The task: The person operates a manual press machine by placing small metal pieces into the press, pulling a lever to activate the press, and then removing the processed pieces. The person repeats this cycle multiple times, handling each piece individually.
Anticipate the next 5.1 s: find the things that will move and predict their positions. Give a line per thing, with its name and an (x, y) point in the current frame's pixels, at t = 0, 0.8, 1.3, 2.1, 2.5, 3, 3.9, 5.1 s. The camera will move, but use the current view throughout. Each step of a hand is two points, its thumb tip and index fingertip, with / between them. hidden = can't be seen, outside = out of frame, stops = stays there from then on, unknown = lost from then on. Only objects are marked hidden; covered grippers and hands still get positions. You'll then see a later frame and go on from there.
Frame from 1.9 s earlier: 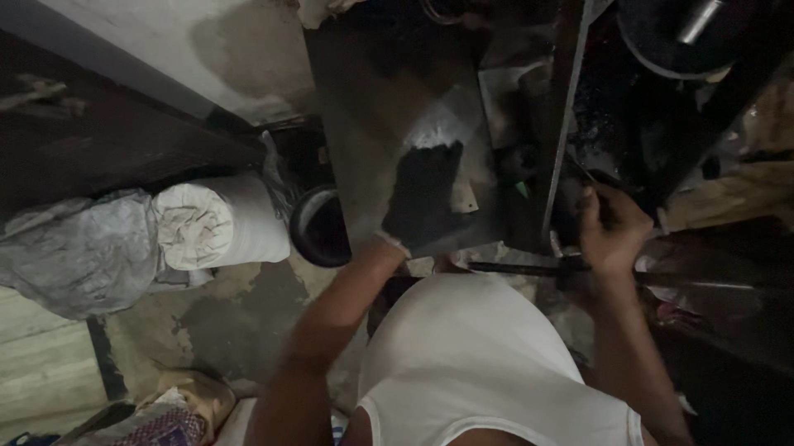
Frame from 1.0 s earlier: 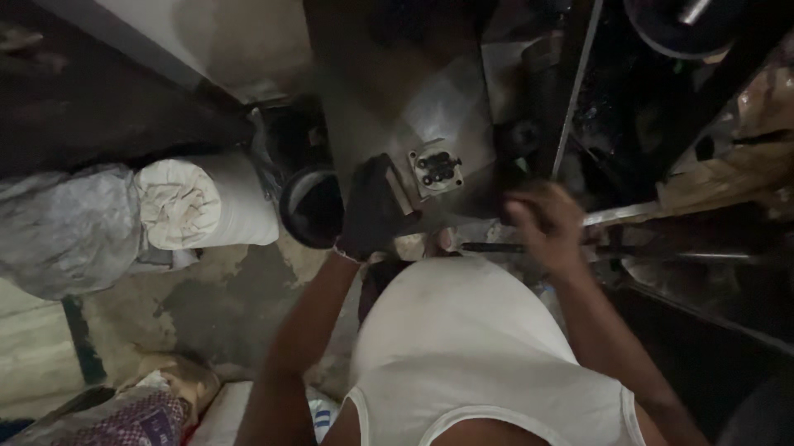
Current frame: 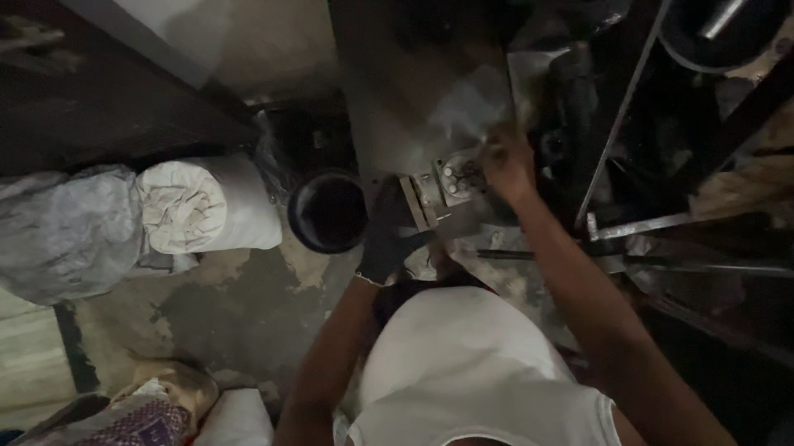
metal mold half with guide pins: (421, 201) (423, 195) (437, 183) hidden hidden hidden hidden hidden
square metal mold half with cavities: (459, 180) (453, 197) (452, 191) hidden hidden hidden hidden hidden
long metal clamp screw handle bar: (624, 263) (624, 263) (624, 263) (624, 263) (624, 263) (624, 263) (589, 266) (571, 267)
left hand: (435, 232)/(410, 184) (441, 226)/(420, 171) (455, 201)/(443, 183) (515, 77)/(503, 53) (521, 76)/(511, 52) (540, 66)/(525, 59) (411, 226)/(412, 213) (466, 287)/(458, 281)
right hand: (485, 146)/(487, 128) (451, 227)/(443, 169) (553, 217)/(557, 195) (617, 185)/(633, 171) (616, 184)/(628, 172) (634, 178)/(642, 170) (663, 261)/(711, 241) (781, 199)/(780, 200)

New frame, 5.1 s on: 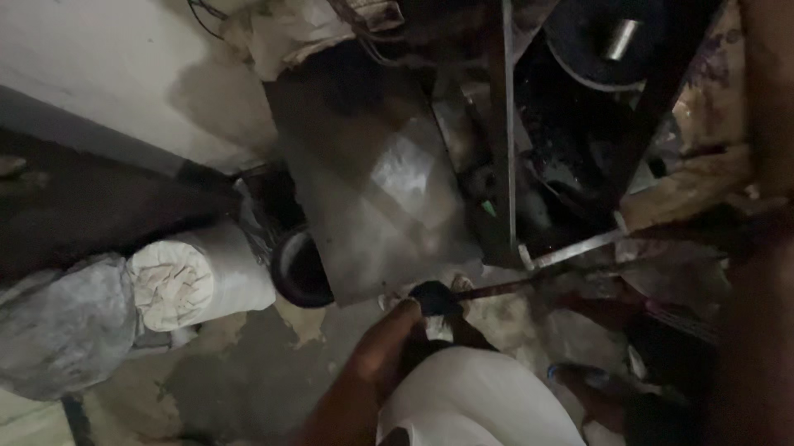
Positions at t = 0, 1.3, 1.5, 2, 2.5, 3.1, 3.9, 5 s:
long metal clamp screw handle bar: (558, 276) (547, 258) (543, 252) (538, 253) (549, 258) stops
short black press control lever: (715, 141) (715, 141) (704, 113) (682, 87) (687, 84) stops
left hand: (458, 312)/(451, 307) (455, 298)/(450, 299) (454, 298)/(450, 297) (453, 297)/(443, 300) (471, 301)/(455, 301) stops
right hand: (726, 183)/(729, 183) (745, 125)/(752, 110) (693, 117)/(703, 85) (674, 93)/(676, 71) (687, 84)/(680, 72) (685, 84)/(682, 71) stops

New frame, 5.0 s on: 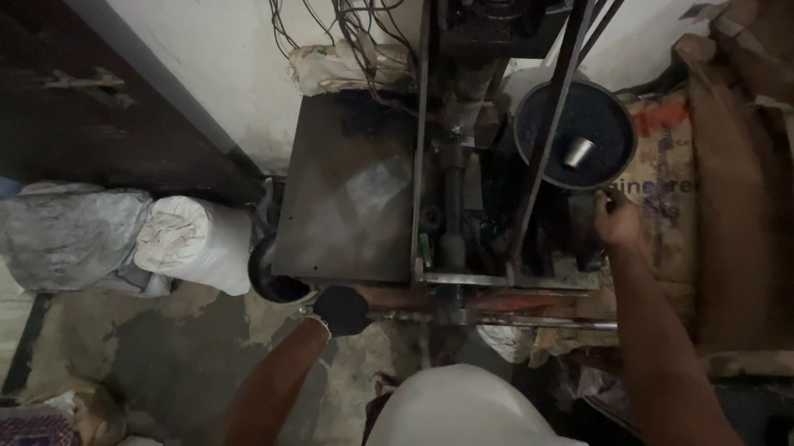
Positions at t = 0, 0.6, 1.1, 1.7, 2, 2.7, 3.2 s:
short black press control lever: (612, 204) (624, 222) (614, 274) (617, 265) (611, 267) (612, 259) (618, 250)
right hand: (600, 195)/(606, 188) (635, 199)/(633, 192) (605, 266)/(612, 253) (606, 266)/(612, 246) (605, 265)/(606, 248) (610, 259)/(611, 247) (615, 252)/(616, 237)

